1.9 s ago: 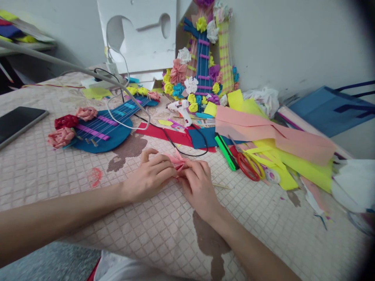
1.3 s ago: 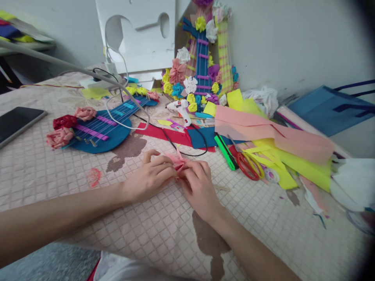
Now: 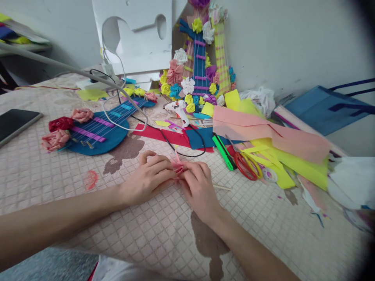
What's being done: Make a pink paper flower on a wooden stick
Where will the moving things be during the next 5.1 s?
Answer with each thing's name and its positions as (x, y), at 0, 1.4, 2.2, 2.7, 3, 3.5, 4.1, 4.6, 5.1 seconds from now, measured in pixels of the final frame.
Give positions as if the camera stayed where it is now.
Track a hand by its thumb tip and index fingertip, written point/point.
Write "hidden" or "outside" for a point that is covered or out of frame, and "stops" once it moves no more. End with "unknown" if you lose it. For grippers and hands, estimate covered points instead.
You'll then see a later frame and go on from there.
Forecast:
pink paper flower: (178, 168) (186, 167) (189, 170) (192, 171) (192, 172) (192, 172) (192, 174) (192, 176) (191, 177)
wooden stick: (216, 187) (216, 187) (216, 187) (216, 187) (216, 187) (216, 187) (232, 187) (235, 188) (238, 191)
left hand: (173, 179)/(177, 180) (178, 171)/(180, 173) (183, 171)/(184, 167) (187, 185)/(191, 183) stops
right hand: (183, 178)/(178, 178) (190, 180)/(187, 181) (196, 183)/(192, 184) (195, 183)/(191, 181) (196, 183)/(192, 183) (198, 184)/(194, 185) stops

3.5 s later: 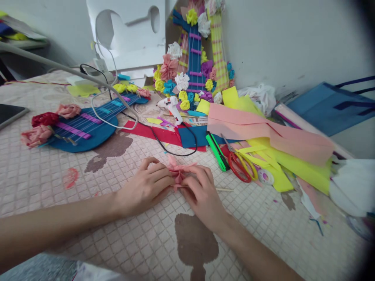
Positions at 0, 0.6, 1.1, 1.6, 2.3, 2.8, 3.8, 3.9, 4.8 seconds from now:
wooden stick: (218, 189) (217, 190) (219, 192) (221, 194) (222, 198) (221, 192) (213, 187) (219, 188) (223, 192)
right hand: (184, 186)/(179, 186) (183, 186)/(179, 185) (184, 185)/(180, 185) (183, 186)/(180, 187) (182, 186)/(180, 187) (184, 185)/(180, 183) (180, 194)/(177, 199) (180, 191)/(182, 198) (183, 186)/(183, 187)

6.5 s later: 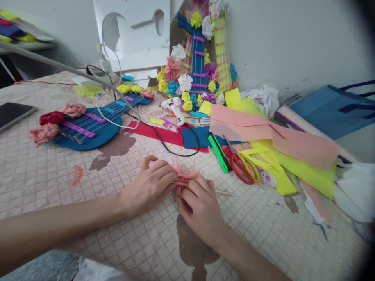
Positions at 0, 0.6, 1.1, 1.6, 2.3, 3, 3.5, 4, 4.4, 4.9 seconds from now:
pink paper flower: (181, 180) (181, 180) (181, 181) (181, 181) (180, 179) (178, 180) (155, 180) (150, 176) stops
wooden stick: (217, 191) (225, 190) (225, 199) (223, 197) (202, 190) (223, 156) (205, 164) stops
white hot glue gun: (175, 107) (175, 107) (175, 107) (175, 107) (175, 107) (175, 107) (175, 107) (173, 103) (201, 148) (190, 183)
left hand: (174, 181)/(174, 185) (175, 182)/(174, 186) (174, 183)/(175, 186) (174, 180)/(174, 186) (172, 180)/(174, 186) (169, 182)/(171, 187) (138, 178)/(153, 184) (139, 177)/(149, 182) (137, 178)/(148, 182) (140, 178)/(146, 183)
right hand: (179, 195)/(180, 201) (185, 186)/(186, 188) (184, 186)/(187, 192) (182, 187)/(183, 191) (206, 191)/(207, 195) (230, 172)/(231, 175) (198, 144)/(201, 141) (170, 112)/(173, 112) (195, 162)/(198, 159) (189, 190)/(201, 193)

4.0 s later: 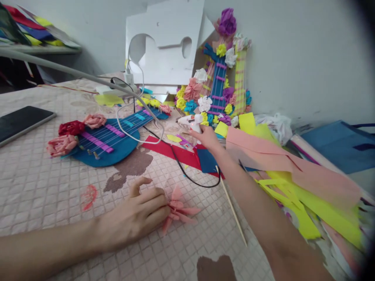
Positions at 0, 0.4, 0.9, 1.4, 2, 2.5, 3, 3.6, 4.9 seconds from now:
pink paper flower: (175, 210) (176, 209) (175, 208) (175, 206) (174, 206) (176, 205) (176, 201) (169, 190) (173, 197)
white hot glue gun: (193, 123) (231, 182) (218, 223) (216, 222) (221, 227) (229, 220) (237, 210) (199, 123) (198, 129)
left hand: (166, 212)/(172, 215) (163, 212)/(170, 214) (168, 215)/(168, 216) (166, 215)/(170, 219) (167, 212)/(173, 215) (170, 208)/(172, 212) (169, 203)/(170, 207) (163, 192)/(164, 196) (168, 204)/(168, 200)
right hand: (189, 131)/(192, 131) (226, 199)/(227, 193) (218, 232)/(233, 239) (217, 228)/(228, 235) (220, 239)/(218, 233) (227, 235)/(238, 236) (233, 225)/(235, 222) (195, 131)/(196, 131) (183, 202)/(180, 181)

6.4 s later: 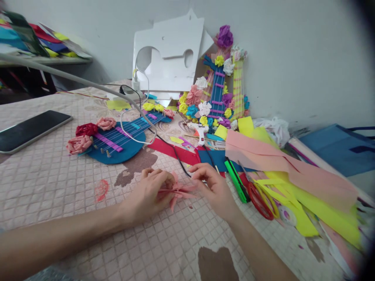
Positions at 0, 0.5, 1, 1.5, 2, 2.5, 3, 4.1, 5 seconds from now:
pink paper flower: (177, 192) (174, 185) (167, 174) (165, 168) (165, 172) (167, 175) (167, 176) (205, 197) (205, 202)
white hot glue gun: (200, 131) (200, 131) (200, 131) (200, 131) (198, 131) (191, 126) stops
left hand: (171, 192)/(171, 189) (165, 186)/(168, 184) (160, 175)/(161, 174) (157, 170)/(157, 167) (156, 172)/(158, 169) (160, 177)/(161, 175) (160, 177)/(160, 176) (199, 197)/(202, 191) (196, 200)/(203, 192)
right hand: (194, 180)/(194, 182) (224, 166)/(225, 167) (257, 160)/(258, 161) (207, 158)/(209, 153) (198, 135)/(200, 133) (190, 137)/(195, 134) (200, 132)/(203, 131) (237, 193)/(234, 187) (212, 207)/(213, 189)

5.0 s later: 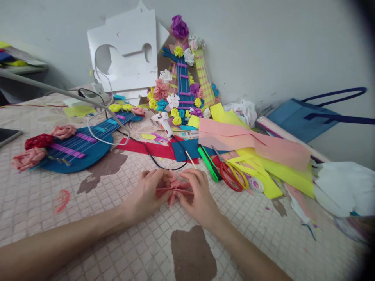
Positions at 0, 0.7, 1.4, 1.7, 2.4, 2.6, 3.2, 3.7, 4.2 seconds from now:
left hand: (167, 190)/(172, 180) (171, 190)/(172, 180) (160, 179)/(162, 178) (159, 186)/(160, 190) (165, 193)/(159, 195) (164, 198)/(166, 195) (162, 199)/(161, 203) (167, 203)/(164, 201) (167, 196)/(166, 199)
right hand: (182, 193)/(180, 176) (194, 181)/(191, 172) (198, 180)/(194, 174) (198, 180)/(194, 175) (199, 181)/(195, 175) (198, 181)/(196, 174) (199, 178)/(195, 170) (203, 175)/(200, 167) (202, 175)/(198, 166)

